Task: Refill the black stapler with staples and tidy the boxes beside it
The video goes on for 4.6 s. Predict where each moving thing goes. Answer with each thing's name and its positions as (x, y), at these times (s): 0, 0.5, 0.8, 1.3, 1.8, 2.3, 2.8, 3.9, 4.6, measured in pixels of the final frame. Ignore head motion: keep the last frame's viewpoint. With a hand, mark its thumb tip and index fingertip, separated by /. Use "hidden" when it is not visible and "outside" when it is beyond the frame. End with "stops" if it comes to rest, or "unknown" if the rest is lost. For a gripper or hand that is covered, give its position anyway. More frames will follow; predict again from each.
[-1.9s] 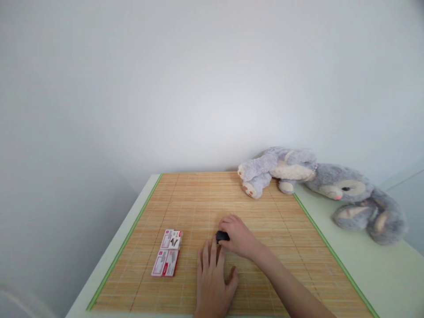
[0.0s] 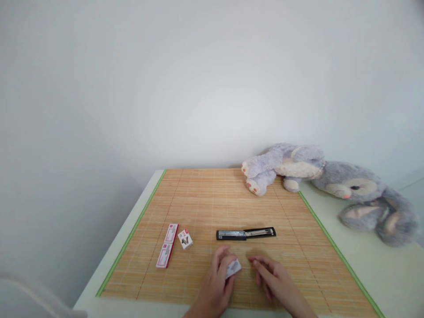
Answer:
black stapler: (245, 234) (245, 234) (245, 234) (245, 234) (245, 234) (245, 234) (245, 234) (244, 246) (246, 246)
red and white staple box: (233, 269) (241, 259) (242, 258) (243, 256) (228, 256) (240, 256) (241, 257) (241, 262) (241, 262)
left hand: (230, 276)/(237, 259) (234, 270)/(236, 255) (235, 270)/(236, 251) (228, 266)/(228, 254) (228, 266)/(228, 254) (228, 266)/(228, 253) (233, 265)/(236, 252) (231, 253)/(232, 242) (231, 253)/(229, 242)
right hand: (254, 259)/(248, 262) (253, 257)/(250, 262) (255, 263)/(256, 256) (253, 266)/(248, 247) (236, 255)/(236, 259) (250, 253)/(250, 259) (249, 264)/(245, 256) (237, 247)/(234, 246) (244, 254)/(241, 250)

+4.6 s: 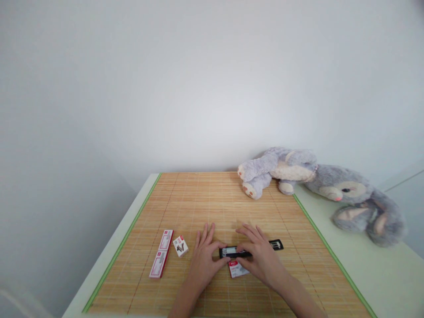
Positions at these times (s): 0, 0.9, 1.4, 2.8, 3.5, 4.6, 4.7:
red and white staple box: (238, 269) (238, 269) (238, 269) (231, 261) (232, 259) (232, 259) hidden
white staple box with pink border: (166, 240) (166, 240) (166, 240) (166, 240) (166, 242) (226, 257) (228, 257)
left hand: (228, 259)/(226, 247) (227, 259)/(227, 248) (229, 259)/(226, 249) (239, 278)/(235, 251) (174, 241)/(171, 234) (233, 262)/(228, 248) (233, 260)/(229, 250)
right hand: (241, 260)/(238, 256) (263, 250)/(260, 242) (236, 253)/(233, 248) (241, 247)/(239, 240) (260, 249)/(255, 240) (246, 256)/(243, 244) (246, 256)/(242, 244)

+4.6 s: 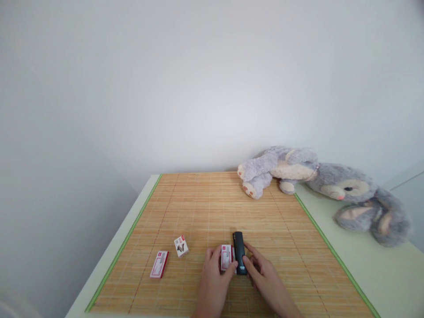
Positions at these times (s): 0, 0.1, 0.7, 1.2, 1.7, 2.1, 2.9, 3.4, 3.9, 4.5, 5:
black stapler: (240, 253) (240, 253) (240, 253) (240, 253) (240, 253) (240, 253) (239, 253) (239, 253) (239, 253) (290, 249) (297, 248)
white staple box with pink border: (159, 264) (159, 264) (159, 264) (158, 264) (224, 255) (230, 260) (230, 260) (230, 260) (231, 259) (283, 252) (290, 255)
small white binder clip box: (181, 246) (181, 246) (181, 246) (181, 246) (181, 246) (181, 246) (206, 238) (229, 238) (227, 238) (273, 234) (279, 234)
left hand: (233, 262)/(228, 248) (232, 260)/(229, 249) (234, 260)/(235, 255) (161, 268)/(152, 257) (230, 259)/(224, 243) (229, 258)/(231, 251) (203, 229)/(204, 231) (224, 232)/(227, 234) (230, 253)/(223, 238) (283, 252)/(268, 234) (276, 260)/(271, 232)
right hand: (246, 256)/(242, 244) (245, 256)/(241, 244) (243, 257)/(238, 248) (248, 259)/(243, 247) (245, 260)/(241, 246) (244, 259)/(241, 246) (237, 274)/(240, 241) (237, 275)/(237, 251) (240, 273)/(235, 246) (293, 271)/(282, 249) (300, 274)/(292, 252)

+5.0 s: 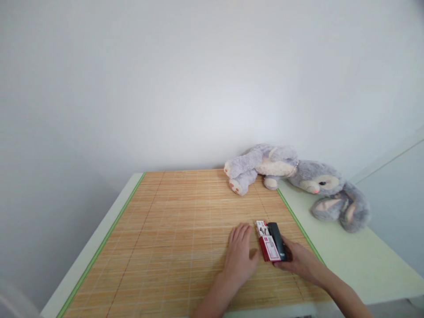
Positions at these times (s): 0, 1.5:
left hand: (258, 253)/(255, 227) (205, 256)/(200, 233)
right hand: (280, 265)/(274, 245) (229, 271)/(229, 242)

